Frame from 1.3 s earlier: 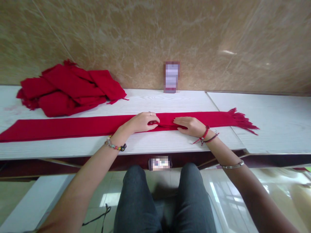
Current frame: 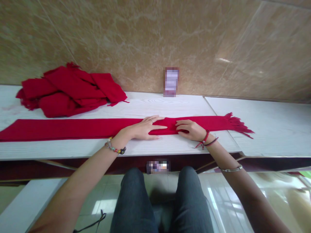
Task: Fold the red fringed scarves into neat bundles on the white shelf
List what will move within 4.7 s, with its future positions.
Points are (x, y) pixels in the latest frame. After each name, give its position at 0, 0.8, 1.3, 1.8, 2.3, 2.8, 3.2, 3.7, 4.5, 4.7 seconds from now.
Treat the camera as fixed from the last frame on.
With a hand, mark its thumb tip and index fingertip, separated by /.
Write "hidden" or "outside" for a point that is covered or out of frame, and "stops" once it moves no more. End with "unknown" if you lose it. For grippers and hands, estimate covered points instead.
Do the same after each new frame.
red fringed scarf: (126, 127) (124, 126) (126, 126) (126, 126) (127, 126) (141, 124) (165, 123) (173, 123) (194, 121) (197, 120)
left hand: (158, 136)/(165, 130) (159, 131)/(167, 126) (163, 133)/(171, 127) (164, 134)/(170, 126) (163, 133)/(169, 126) (161, 132)/(166, 124) (161, 132)/(166, 122) (160, 133)/(164, 122) (158, 127)/(162, 120) (158, 127)/(162, 120)
right hand: (178, 132)/(175, 132) (192, 127)/(188, 119) (189, 123)/(186, 115) (226, 119)/(222, 116) (180, 126)/(176, 119) (209, 123)/(203, 116) (222, 119)/(217, 115) (171, 126)/(168, 118) (186, 125)/(181, 119) (183, 126)/(178, 122)

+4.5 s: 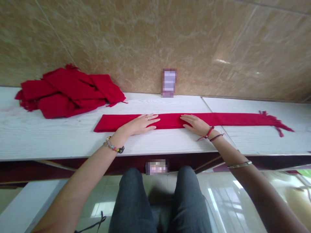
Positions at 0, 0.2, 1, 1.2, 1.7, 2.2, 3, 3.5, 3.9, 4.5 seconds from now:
left hand: (156, 127)/(161, 120) (156, 127)/(160, 120) (170, 128)/(174, 123) (171, 127)/(174, 122) (167, 122)/(171, 121) (168, 129)/(170, 130) (168, 124)/(171, 127) (173, 129)/(176, 125) (172, 130)/(179, 127) (172, 131)/(179, 126)
right hand: (184, 125)/(179, 119) (181, 126)/(176, 122) (188, 124)/(182, 122) (187, 123)/(182, 122) (187, 121)/(183, 120) (187, 127)/(183, 128) (189, 123)/(185, 125) (186, 126)/(181, 123) (187, 123)/(182, 121) (187, 123)/(183, 121)

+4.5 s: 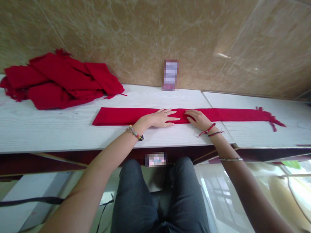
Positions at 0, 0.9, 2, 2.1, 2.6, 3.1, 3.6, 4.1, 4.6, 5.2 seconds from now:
right hand: (187, 117)/(183, 115) (187, 117)/(182, 115) (191, 116)/(186, 114) (190, 116)/(186, 114) (191, 116)/(187, 115) (191, 116)/(187, 115) (189, 117)/(184, 115) (187, 116)/(183, 109) (200, 114)/(198, 108) (203, 114)/(200, 109)

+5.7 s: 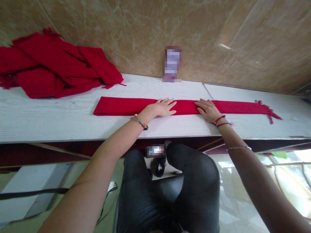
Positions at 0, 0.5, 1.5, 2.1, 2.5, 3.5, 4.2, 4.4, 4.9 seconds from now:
red fringed scarf: (190, 107) (192, 107) (194, 107) (194, 107) (194, 107) (193, 107) (194, 107) stops
left hand: (175, 112)/(176, 103) (161, 115)/(161, 103) (158, 114)/(159, 104) stops
right hand: (198, 108)/(194, 103) (186, 107)/(182, 100) (181, 111)/(176, 106) (181, 111)/(176, 106) (181, 111)/(176, 106) (184, 108)/(179, 106) (175, 110)/(171, 104) (181, 109)/(177, 103) (181, 110)/(176, 104)

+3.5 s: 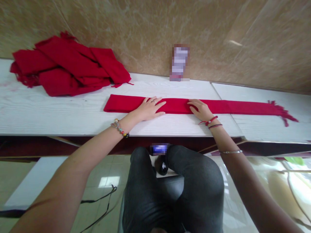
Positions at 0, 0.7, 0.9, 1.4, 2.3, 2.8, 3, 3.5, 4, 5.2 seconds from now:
red fringed scarf: (200, 107) (201, 107) (202, 107) (203, 107) (205, 107) stops
left hand: (164, 113)/(165, 102) (164, 113)/(165, 102) (164, 113)/(165, 102) (163, 112)/(165, 103) (163, 110)/(165, 102) (162, 110)/(164, 102) (163, 110)/(164, 103) (157, 107)/(160, 100) (153, 106)/(155, 98) unknown
right hand: (190, 107)/(185, 105) (181, 109)/(177, 103) (187, 109)/(183, 103) (188, 110)/(182, 104) (175, 110)/(171, 103) (190, 104)/(188, 99) (173, 108)/(170, 100) (180, 103)/(178, 96) (196, 105)/(194, 99) (152, 108)/(149, 100)

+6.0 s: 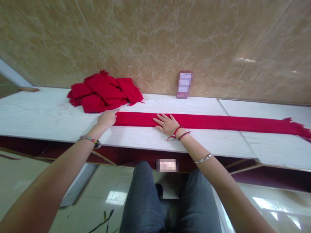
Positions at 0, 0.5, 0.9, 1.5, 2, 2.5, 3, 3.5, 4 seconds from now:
red fringed scarf: (210, 122) (210, 122) (210, 123) (210, 123) (208, 124) (187, 122) (179, 114) (166, 104) (116, 103)
left hand: (116, 116)/(118, 109) (133, 119)/(133, 113) (114, 117)/(109, 113) (126, 109)/(120, 99) (154, 118)/(151, 105) (163, 116)/(159, 103) (175, 111)/(174, 109) (165, 105)/(166, 102) (116, 100)/(113, 92)
right hand: (156, 127)/(154, 119) (176, 127)/(173, 119) (188, 127)/(186, 119) (157, 116)/(156, 116) (160, 112)/(160, 113) (186, 78)/(187, 77) (245, 69)/(241, 71) (253, 93)/(249, 91) (213, 95)/(212, 95)

